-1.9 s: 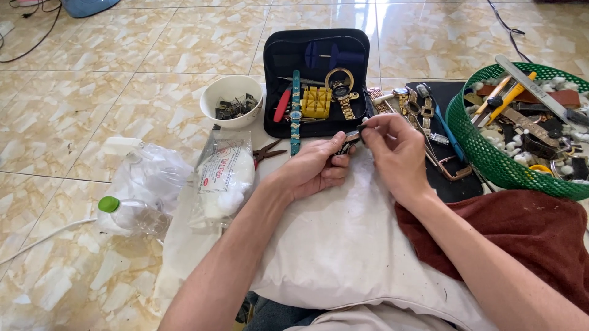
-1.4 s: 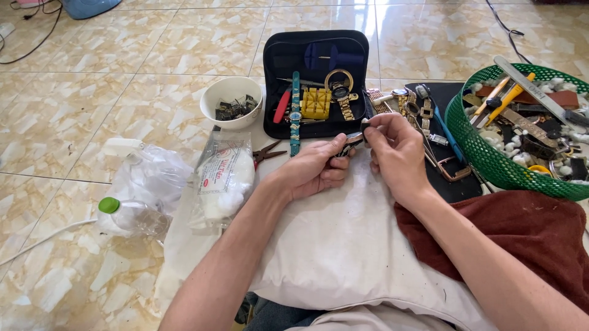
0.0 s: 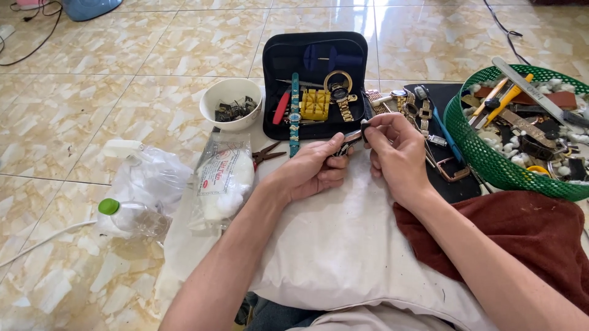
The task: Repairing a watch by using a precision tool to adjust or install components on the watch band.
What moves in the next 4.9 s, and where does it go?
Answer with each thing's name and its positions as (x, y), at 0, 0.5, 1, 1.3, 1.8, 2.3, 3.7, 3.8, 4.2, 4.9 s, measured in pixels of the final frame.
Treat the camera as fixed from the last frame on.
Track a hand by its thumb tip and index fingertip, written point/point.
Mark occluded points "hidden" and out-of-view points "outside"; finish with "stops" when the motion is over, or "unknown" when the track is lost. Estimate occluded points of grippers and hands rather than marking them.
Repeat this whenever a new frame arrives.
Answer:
left hand: (339, 132)/(347, 146) (340, 132)/(342, 149) (342, 133)/(348, 144) (350, 141)/(348, 145) (355, 149)/(352, 137) (353, 156)/(349, 145) stops

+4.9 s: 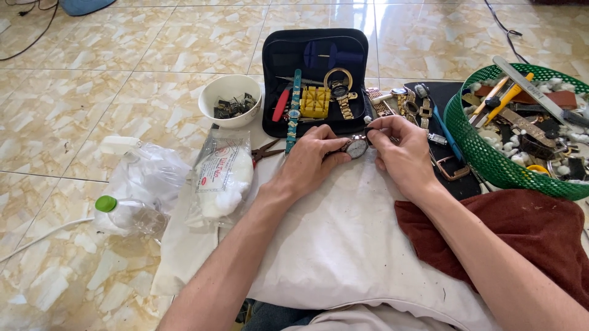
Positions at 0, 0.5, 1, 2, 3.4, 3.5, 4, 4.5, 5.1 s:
small black tool: (368, 131) (367, 132) (365, 133) (361, 131) (357, 133) stops
right hand: (371, 133)/(368, 127) (370, 133)/(368, 129) (368, 135)/(367, 129) (366, 132)/(365, 124) (360, 136)/(358, 128) (361, 138)/(360, 129) (363, 135)/(361, 127) (359, 139)/(357, 132) (364, 136)/(363, 127)

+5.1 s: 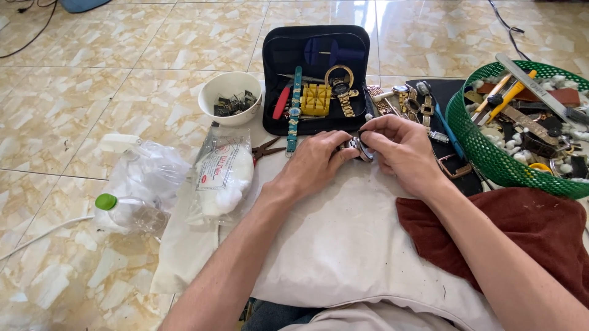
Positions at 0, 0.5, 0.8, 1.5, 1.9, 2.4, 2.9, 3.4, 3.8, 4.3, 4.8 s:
left hand: (355, 152)/(353, 144) (356, 152)/(353, 145) (355, 151)/(352, 146) (357, 156)/(354, 146) (356, 161)/(355, 148) (360, 161)/(354, 144) (359, 158)/(357, 145) (357, 161)/(354, 145) stops
right hand: (365, 135)/(364, 126) (362, 139)/(361, 131) (360, 140)/(361, 133) (365, 135)/(363, 127) (359, 145)/(356, 135) (368, 138)/(365, 131) (367, 141)/(365, 134) (363, 143)/(362, 136) (364, 137)/(362, 129) stops

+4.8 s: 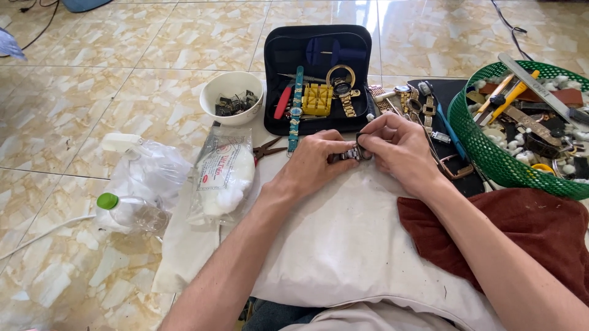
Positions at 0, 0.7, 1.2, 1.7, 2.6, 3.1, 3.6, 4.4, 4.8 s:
left hand: (354, 164)/(359, 148) (354, 165)/(358, 151) (354, 166)/(357, 150) (353, 162)/(359, 149) (353, 160)/(357, 148) (350, 159)/(357, 148) (350, 157)/(357, 150) (345, 147)/(352, 157) (347, 142)/(348, 139)

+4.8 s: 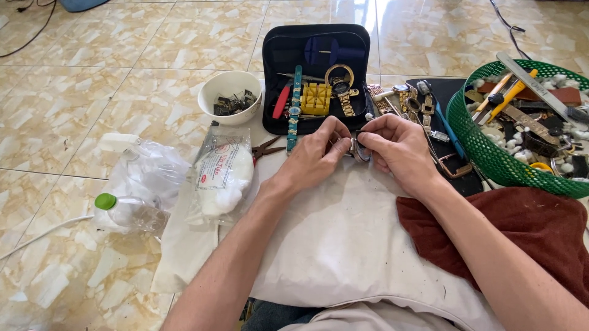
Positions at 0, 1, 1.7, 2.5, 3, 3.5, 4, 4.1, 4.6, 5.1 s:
small black tool: (357, 134) (359, 133) (360, 133) (362, 136) (366, 133) (369, 129) (367, 131) (366, 132) stops
left hand: (347, 140)/(348, 138) (349, 147)/(351, 134) (344, 143)/(353, 122) (344, 133)/(343, 138) (360, 150)/(350, 140) (351, 151)/(349, 142) stops
right hand: (363, 136)/(365, 129) (364, 134)/(366, 126) (363, 131)/(365, 126) (364, 135)/(367, 130) (369, 132)/(369, 125) (374, 128)/(373, 122) (372, 134)/(369, 128) (372, 135)/(370, 129) (372, 131)/(371, 127) (367, 132)/(366, 126)

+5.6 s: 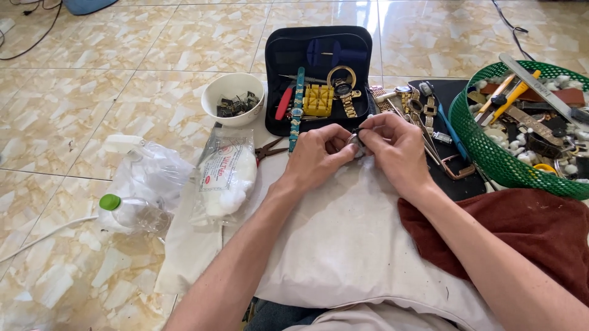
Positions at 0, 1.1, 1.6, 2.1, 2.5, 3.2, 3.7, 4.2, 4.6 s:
metal-band wristwatch with white dial: (356, 147) (359, 148) (360, 148) (360, 150) (360, 150) (358, 153) (354, 155) (352, 155) (350, 158)
small black tool: (358, 131) (363, 133) (364, 131) (362, 132) (360, 133) (355, 138) (353, 139) (352, 141) (347, 150)
left hand: (353, 152)/(353, 144) (360, 160)/(356, 144) (345, 165)/(356, 150) (362, 168)/(356, 150) (365, 167)/(349, 159) (360, 172)/(347, 159) (359, 176)/(345, 153) (355, 179)/(354, 136) (354, 178)/(355, 141)
right hand: (363, 132)/(362, 125) (368, 136)/(366, 127) (368, 131)/(365, 124) (366, 132)/(363, 125) (363, 133)/(362, 125) (358, 141)/(356, 132) (357, 143)/(354, 134) (354, 145)/(351, 137) (352, 155)/(348, 148)

